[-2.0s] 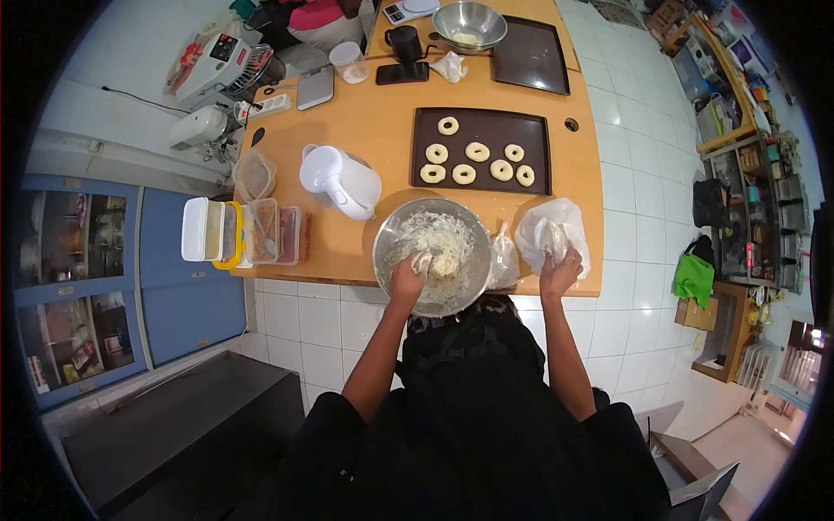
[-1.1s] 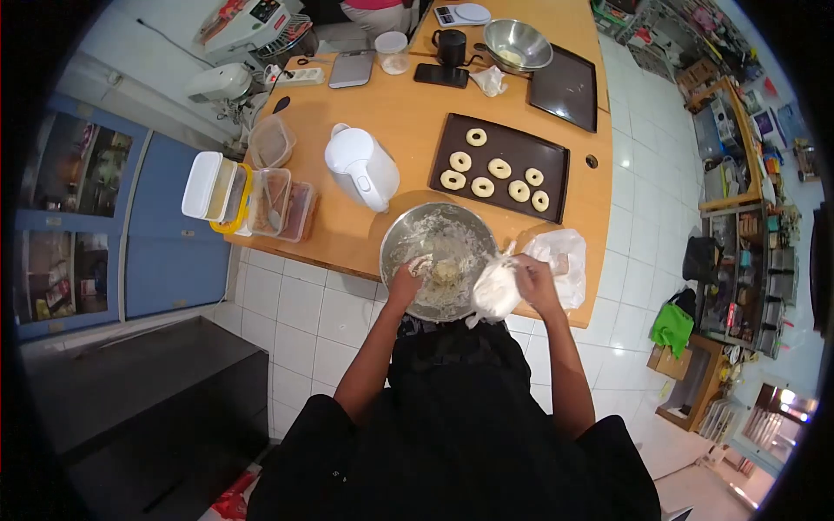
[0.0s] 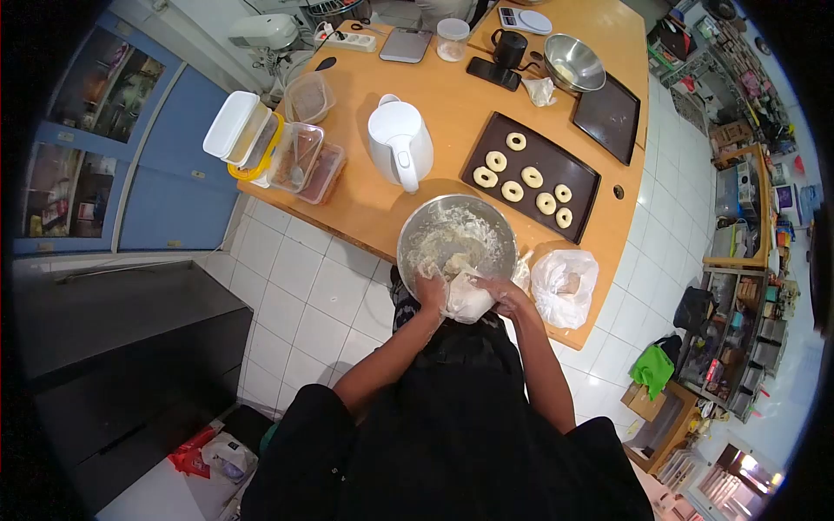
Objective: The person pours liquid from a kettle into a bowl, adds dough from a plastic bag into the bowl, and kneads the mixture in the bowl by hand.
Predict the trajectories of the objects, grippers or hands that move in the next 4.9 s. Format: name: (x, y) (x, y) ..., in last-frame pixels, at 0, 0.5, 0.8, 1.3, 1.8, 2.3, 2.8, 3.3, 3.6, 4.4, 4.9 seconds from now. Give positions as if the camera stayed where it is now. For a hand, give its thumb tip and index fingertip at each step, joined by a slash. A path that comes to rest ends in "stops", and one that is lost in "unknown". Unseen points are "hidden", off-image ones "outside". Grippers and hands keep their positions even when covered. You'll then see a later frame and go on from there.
left hand: (436, 273)/(421, 260) (435, 271)/(422, 259) (435, 271)/(420, 261) (431, 264)/(431, 251) stops
right hand: (473, 283)/(469, 284) (475, 270)/(463, 274) (469, 282)/(463, 284) (475, 272)/(466, 277) (474, 276)/(467, 281) (477, 272)/(471, 276) (470, 276)/(469, 274) (472, 268)/(471, 271) (476, 265)/(477, 271) (474, 266)/(462, 271) (471, 272)/(463, 274)

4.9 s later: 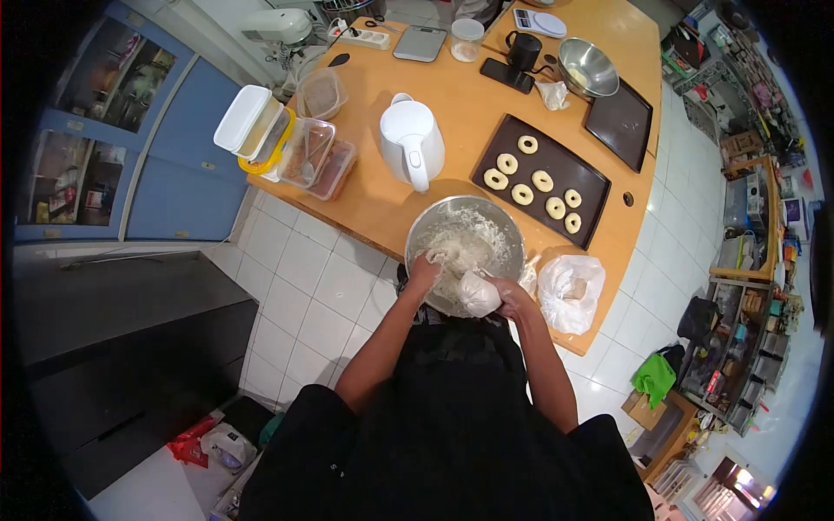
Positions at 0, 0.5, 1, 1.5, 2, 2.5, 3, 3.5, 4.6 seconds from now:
small plastic bag of flour: (478, 294) (482, 303) (481, 296) (480, 305) (478, 304) (505, 289) (483, 299) stops
right hand: (479, 274)/(470, 276) (486, 284)/(481, 278) (486, 283)/(486, 273) (487, 279)/(482, 285) (481, 282)/(480, 281) (512, 298)/(515, 282) (492, 277)/(493, 286) (490, 272)/(490, 270) (482, 281)/(476, 279)

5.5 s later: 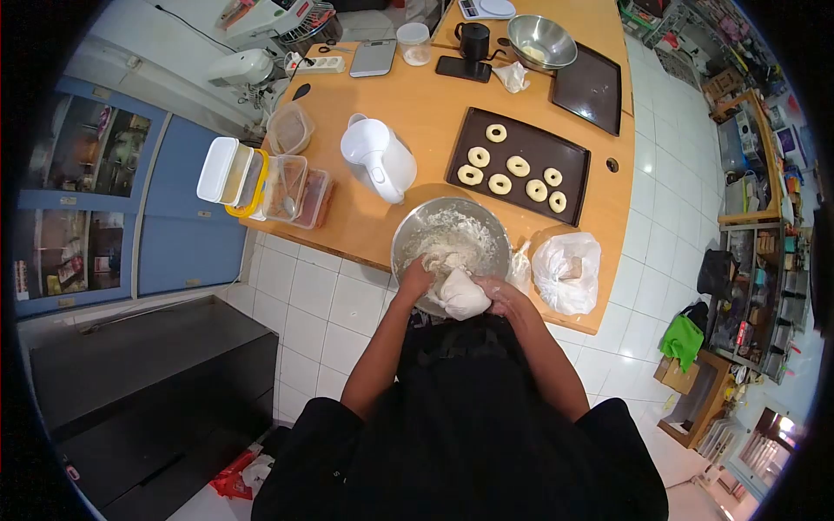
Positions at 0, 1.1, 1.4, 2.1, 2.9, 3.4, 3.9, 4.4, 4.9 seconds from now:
small plastic bag of flour: (463, 296) (461, 296) (456, 301) (457, 282) (570, 261) stops
left hand: (433, 275)/(431, 256) (434, 272)/(433, 253) (434, 273)/(435, 252) (433, 271)/(432, 251) (435, 268)/(435, 249) (444, 274)/(456, 250) (442, 274)/(451, 252) (453, 271)/(467, 256) (452, 253)/(467, 236)
right hand: (466, 272)/(455, 280) (463, 281)/(452, 284) (458, 282)/(451, 285) (457, 287)/(455, 277) (578, 266)/(583, 255) (561, 280)/(583, 264) (497, 279)/(511, 259) (500, 277)/(514, 259) (505, 276)/(516, 258)

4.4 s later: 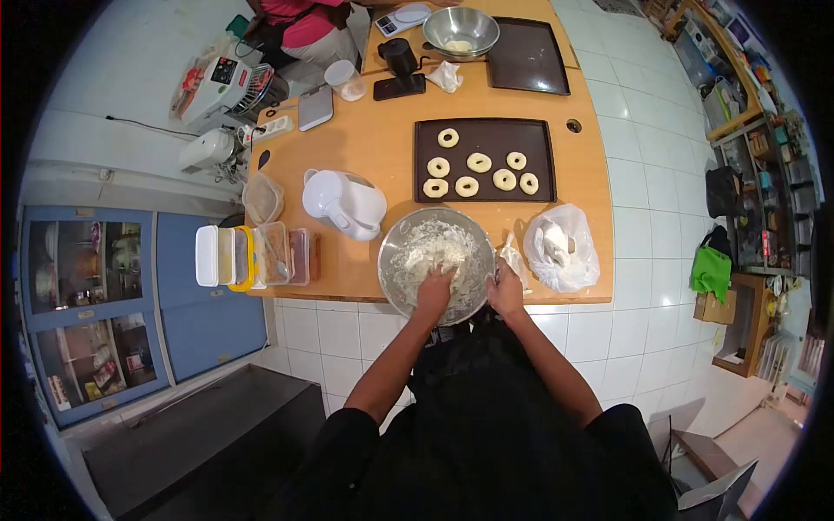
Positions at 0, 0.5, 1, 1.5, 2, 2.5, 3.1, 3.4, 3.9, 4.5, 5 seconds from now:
lump of dough: (446, 267) (449, 266) (447, 272) (454, 282) (446, 257) (450, 280) (457, 273) (451, 289) (445, 282) (443, 276) (456, 291)
left hand: (445, 285)/(455, 267) (438, 268)/(448, 248) (444, 298)/(462, 275) (448, 295)/(461, 281) (435, 261)/(439, 236) (439, 293)/(451, 265) (459, 283)/(468, 265) (443, 306)/(460, 287) (429, 283)/(435, 254) (431, 282)/(433, 257) (454, 303)/(462, 280)

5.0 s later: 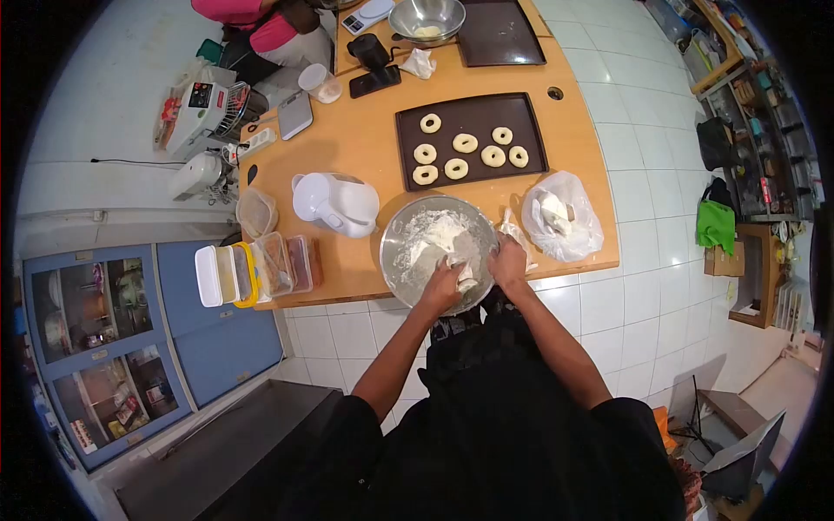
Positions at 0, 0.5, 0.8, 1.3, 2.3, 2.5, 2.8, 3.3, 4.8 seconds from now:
lump of dough: (460, 275) (453, 261) (446, 248) (453, 259) (459, 278) (459, 269) (456, 257) (450, 252) (448, 242)
left hand: (460, 288)/(464, 263) (442, 261)/(447, 245) (434, 244)/(431, 220) (457, 271)/(461, 250) (464, 291)/(458, 270) (467, 279)/(457, 263) (459, 251)/(445, 230) (460, 261)/(446, 232) (448, 240)/(432, 218)

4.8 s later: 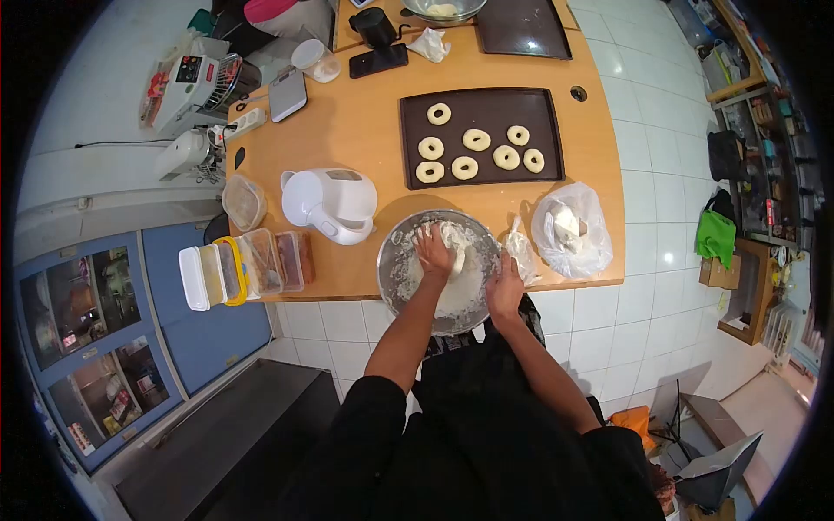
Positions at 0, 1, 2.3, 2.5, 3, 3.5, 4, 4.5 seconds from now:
lump of dough: (450, 247) (439, 271) (456, 268) (455, 275) (448, 283) (463, 269) (452, 244) (459, 278)
left hand: (450, 245)/(435, 220) (431, 281)/(430, 259) (463, 286)/(463, 255) (459, 291)/(469, 270) (448, 288)/(448, 268) (468, 279)/(464, 261) (451, 245)/(439, 223) (463, 297)/(473, 274)

